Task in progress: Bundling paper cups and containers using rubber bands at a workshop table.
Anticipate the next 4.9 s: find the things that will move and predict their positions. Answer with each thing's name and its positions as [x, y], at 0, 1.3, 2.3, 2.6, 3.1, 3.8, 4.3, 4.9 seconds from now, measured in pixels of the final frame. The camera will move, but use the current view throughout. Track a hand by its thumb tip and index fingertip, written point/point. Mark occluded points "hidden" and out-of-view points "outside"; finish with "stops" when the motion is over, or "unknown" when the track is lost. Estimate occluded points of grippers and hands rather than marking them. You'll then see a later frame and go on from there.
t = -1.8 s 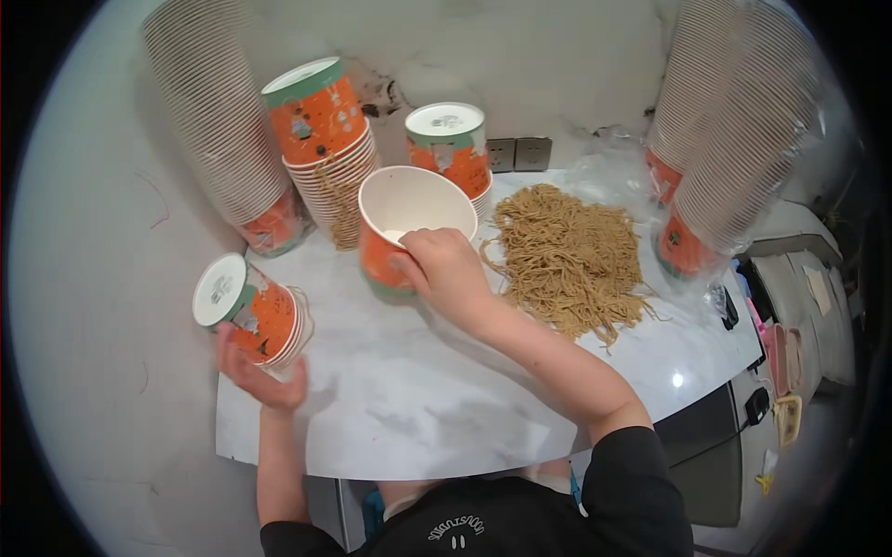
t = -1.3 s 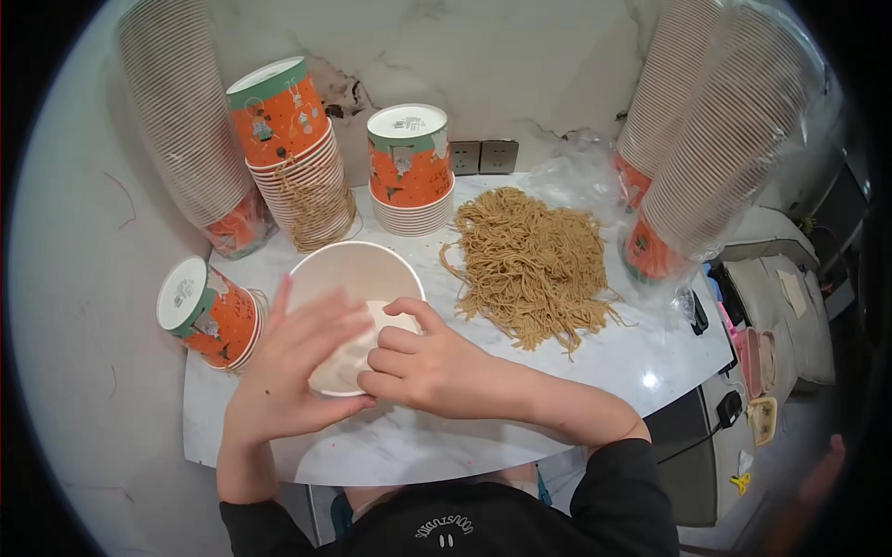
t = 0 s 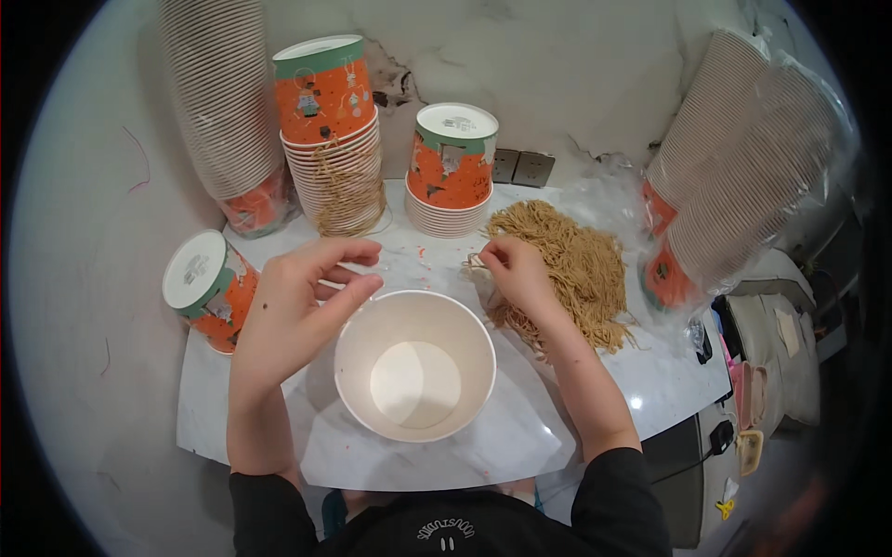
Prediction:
single orange and green paper tub with white inside: [415, 366] [415, 366] [415, 366] [415, 366] [415, 366] [414, 367] [400, 358] [464, 375]
single strand of tan twine: [478, 262] [231, 274] [395, 311] [385, 317] [390, 367] [374, 365] [379, 343] [380, 371]
left hand: [374, 284]/[373, 248] [268, 290]/[295, 249] [374, 319]/[383, 306] [359, 327]/[369, 323] [329, 349]/[334, 325] [341, 379]/[344, 358] [332, 355]/[329, 349] [369, 369]/[364, 358]
right hand: [482, 256]/[487, 259] [258, 268]/[239, 261] [400, 315]/[397, 301] [404, 326]/[393, 314] [377, 372]/[380, 364] [364, 373]/[369, 367] [398, 346]/[397, 341] [379, 386]/[388, 351]

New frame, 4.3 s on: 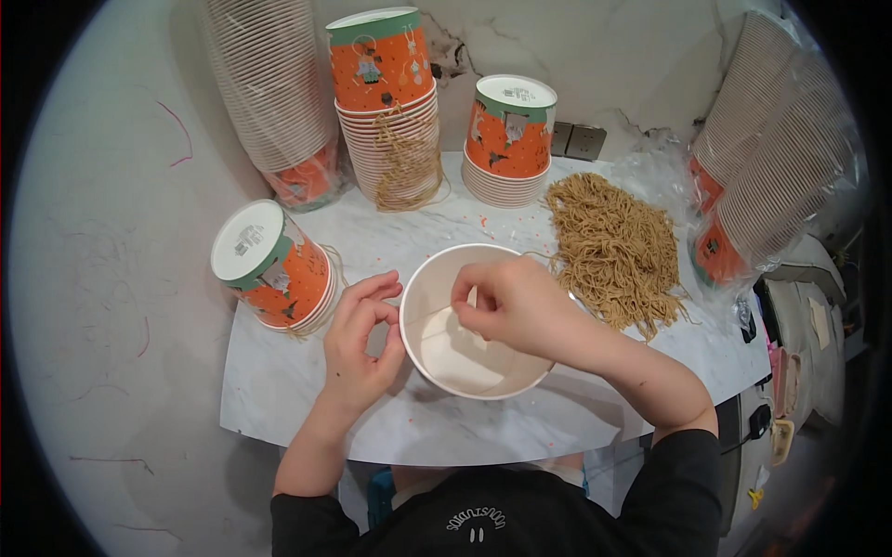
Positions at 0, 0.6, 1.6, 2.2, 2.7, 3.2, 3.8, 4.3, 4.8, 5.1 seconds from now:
single orange and green paper tub with white inside: [477, 322] [559, 339] [590, 345] [591, 325] [597, 323] [588, 323] [561, 320] [562, 319] [565, 317] [568, 315]
single strand of tan twine: [449, 309] [453, 337] [460, 357] [509, 305] [512, 333] [508, 343] [513, 353] [521, 355] [528, 365] [535, 368]
left hand: [399, 323]/[396, 316] [439, 336]/[434, 324] [465, 354]/[482, 305] [489, 302]/[491, 297] [486, 340]/[459, 324] [495, 354]/[463, 333] [494, 358]/[494, 347] [509, 357]/[501, 355] [515, 376]/[520, 360] [531, 367]/[531, 352]
right hand: [469, 311]/[467, 307] [455, 351]/[464, 314] [492, 388]/[476, 378] [541, 369]/[530, 365] [541, 333]/[529, 318] [521, 355]/[526, 331] [528, 387]/[515, 372] [516, 374]/[524, 365] [525, 388]/[528, 374] [541, 388]/[547, 375]

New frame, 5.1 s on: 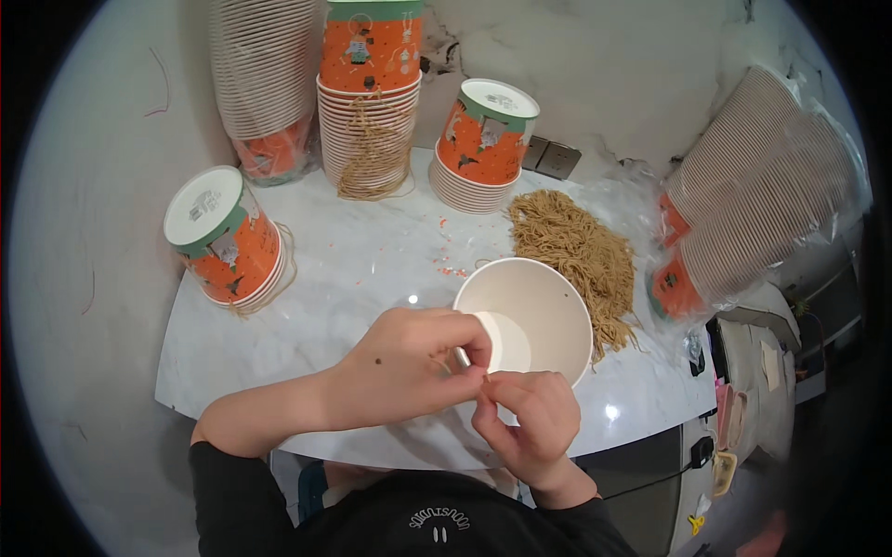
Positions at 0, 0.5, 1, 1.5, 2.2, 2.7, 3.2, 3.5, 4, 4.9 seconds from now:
single orange and green paper tub with white inside: [523, 326] [526, 327] [523, 329] [520, 324] [507, 316] [507, 307] stops
single strand of tan twine: [481, 376] [466, 384] [463, 383] [461, 384] [464, 381] [461, 383] [459, 379] [450, 376] [450, 376] [449, 383]
left hand: [477, 375]/[479, 360] [460, 406]/[458, 390] [451, 397]/[446, 387] [447, 391]/[454, 384] [448, 388]/[454, 380] [446, 388]/[439, 383] [452, 394]/[452, 381] [439, 389]/[440, 380] [437, 386]/[433, 382] [439, 391]/[429, 388]
right hand: [485, 397]/[493, 384] [476, 416]/[478, 404] [465, 416]/[465, 405] [468, 414]/[467, 401] [473, 392]/[477, 381] [479, 389]/[468, 381] [474, 390]/[467, 384] [466, 392]/[461, 380] [473, 396]/[467, 385] [463, 392]/[460, 368]

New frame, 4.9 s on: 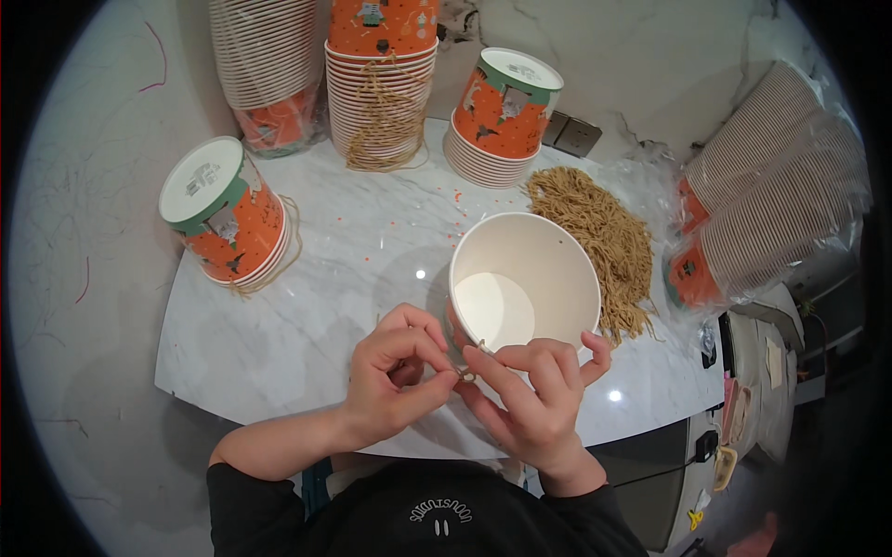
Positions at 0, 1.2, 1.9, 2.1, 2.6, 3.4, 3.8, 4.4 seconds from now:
single strand of tan twine: [464, 372] [464, 366] [473, 355] [468, 346] [461, 351] [471, 353] [466, 360] [466, 361]
left hand: [453, 380]/[443, 377] [443, 367]/[450, 365] [460, 382]/[469, 355] [456, 363]/[457, 326] [450, 364]/[439, 323] [445, 369]/[455, 358] [458, 369]/[462, 369] [455, 358]/[456, 363]
right hand: [478, 381]/[477, 356] [480, 384]/[471, 364] [486, 381]/[487, 373] [497, 378]/[503, 369] [483, 377]/[472, 344] [495, 360]/[489, 347] [488, 368]/[480, 355] [492, 364]/[488, 350]

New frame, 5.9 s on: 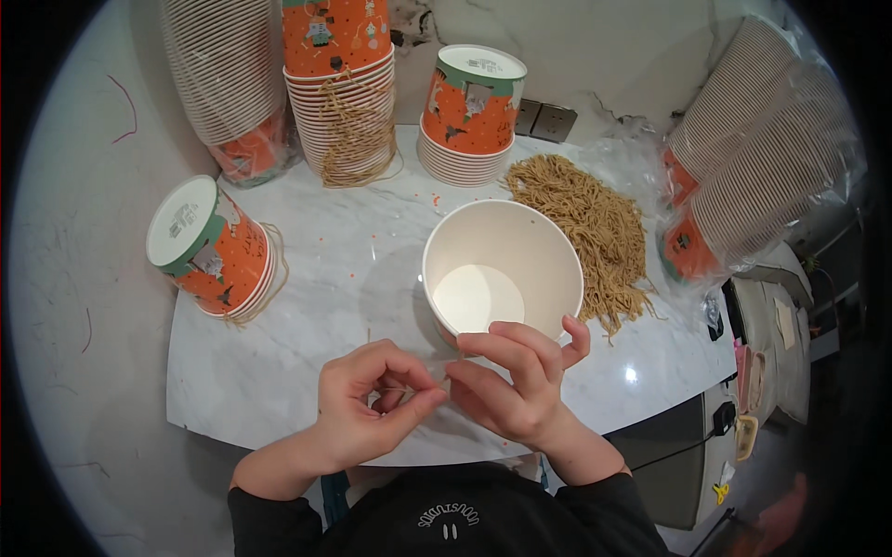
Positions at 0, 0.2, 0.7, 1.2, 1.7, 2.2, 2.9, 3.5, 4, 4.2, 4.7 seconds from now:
single strand of tan twine: [445, 382] [442, 371] [450, 362] [454, 367] [456, 366] [436, 366] [433, 384] [437, 375] [441, 368] [443, 369] [442, 382]
left hand: [436, 397]/[421, 388] [433, 393]/[423, 376] [437, 369]/[432, 364] [440, 390]/[430, 387] [441, 388]/[434, 386] [421, 373]/[419, 343] [426, 397]/[414, 374] [414, 384]/[385, 372] [407, 403]/[379, 387] [410, 407]/[384, 392] [415, 425]/[388, 415]
right hand: [461, 379]/[457, 373] [465, 370]/[459, 362] [472, 362]/[463, 359] [480, 370]/[476, 365] [485, 360]/[485, 355] [463, 369]/[454, 371] [452, 370]/[459, 377] [477, 351]/[483, 373] [487, 353]/[486, 347] [478, 342]/[470, 324] [474, 339]/[468, 328]

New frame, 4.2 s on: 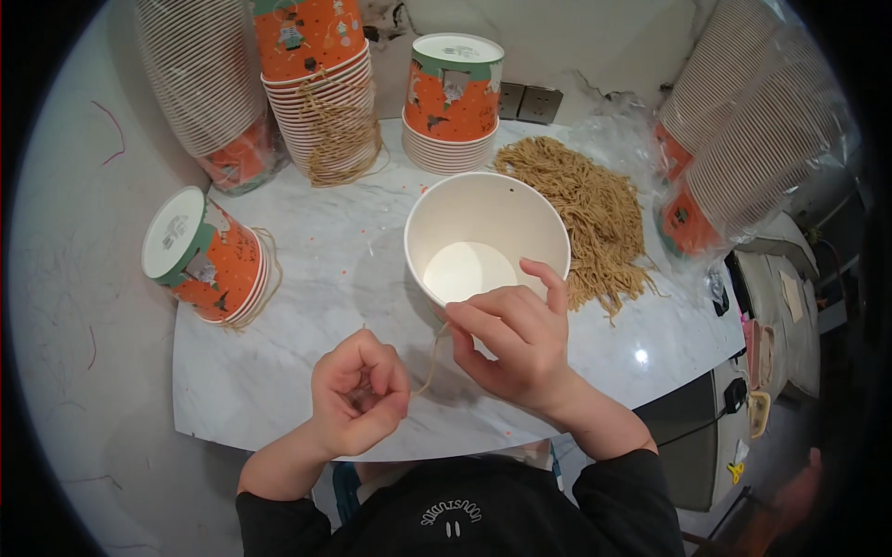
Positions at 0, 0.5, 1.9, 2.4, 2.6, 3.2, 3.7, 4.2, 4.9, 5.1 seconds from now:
single orange and green paper tub with white inside: [486, 248] [479, 251] [466, 269] [466, 269] [466, 269] [466, 269] [466, 269] [473, 255] [498, 273] [503, 276]
single strand of tan twine: [433, 359] [433, 372] [401, 289] [551, 293] [545, 281] [545, 293] [546, 287] [544, 293] [478, 260] [462, 230]
left hand: [403, 400]/[374, 386] [408, 417]/[380, 409] [392, 303]/[384, 289] [425, 227]/[404, 236] [439, 198]/[414, 215] [436, 158]/[423, 203] [443, 187]/[434, 179] [415, 203]/[421, 176] [410, 212]/[421, 154] [403, 217]/[416, 161]
right hand: [469, 330]/[458, 311] [464, 326]/[456, 315] [434, 292]/[395, 244] [480, 232]/[478, 230] [503, 194]/[500, 195] [475, 191]/[470, 194] [483, 182]/[478, 182] [464, 194]/[471, 188] [467, 203]/[436, 208] [480, 197]/[447, 195]

